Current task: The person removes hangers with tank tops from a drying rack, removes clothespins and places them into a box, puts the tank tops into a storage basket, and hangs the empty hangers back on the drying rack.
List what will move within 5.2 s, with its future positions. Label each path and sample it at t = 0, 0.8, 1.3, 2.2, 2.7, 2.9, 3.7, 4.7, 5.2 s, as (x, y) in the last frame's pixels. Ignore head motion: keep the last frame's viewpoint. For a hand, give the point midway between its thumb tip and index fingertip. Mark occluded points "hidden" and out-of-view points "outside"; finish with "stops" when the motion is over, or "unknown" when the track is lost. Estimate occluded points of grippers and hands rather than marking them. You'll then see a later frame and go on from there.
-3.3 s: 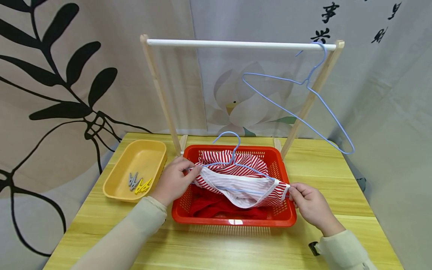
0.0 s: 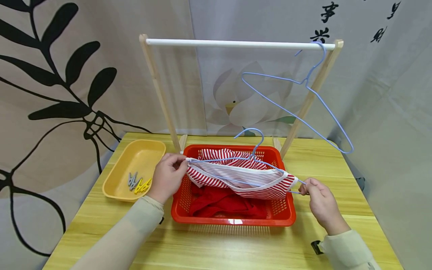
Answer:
blue wire hanger: (252, 161) (255, 161) (257, 162) (258, 159) (254, 162) (254, 161) (246, 163) (230, 159) (221, 157)
left hand: (184, 162) (182, 161) (180, 162) (185, 162) (185, 160) (186, 160) (193, 165) (190, 164) (192, 161)
right hand: (300, 188) (299, 185) (301, 184) (300, 184) (299, 184) (299, 184) (294, 183) (280, 177) (272, 174)

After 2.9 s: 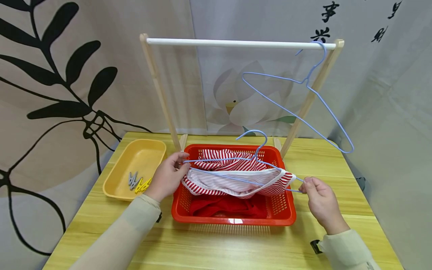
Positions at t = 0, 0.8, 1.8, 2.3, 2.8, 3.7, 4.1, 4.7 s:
blue wire hanger: (254, 161) (247, 163) (230, 158) (221, 157) (217, 161) (210, 159) (207, 158) (201, 155)
left hand: (186, 160) (194, 164) (190, 163) (192, 161) (203, 158) (206, 156) (202, 155) (196, 153)
right hand: (299, 184) (295, 183) (281, 176) (272, 174) (265, 179) (261, 183) (261, 184) (264, 186)

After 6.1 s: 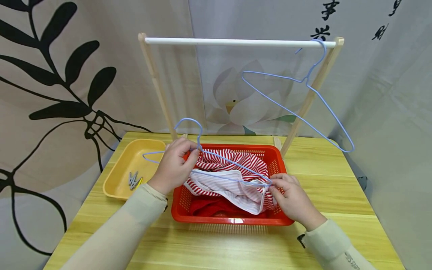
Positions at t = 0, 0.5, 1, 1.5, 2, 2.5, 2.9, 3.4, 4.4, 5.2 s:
blue wire hanger: (199, 153) (201, 154) (202, 146) (210, 127) (219, 110) (223, 91) (227, 82) (231, 77) (227, 85) (222, 88)
left hand: (195, 151) (196, 151) (199, 144) (206, 126) (213, 110) (217, 93) (221, 84) (224, 78) (221, 85) (219, 86)

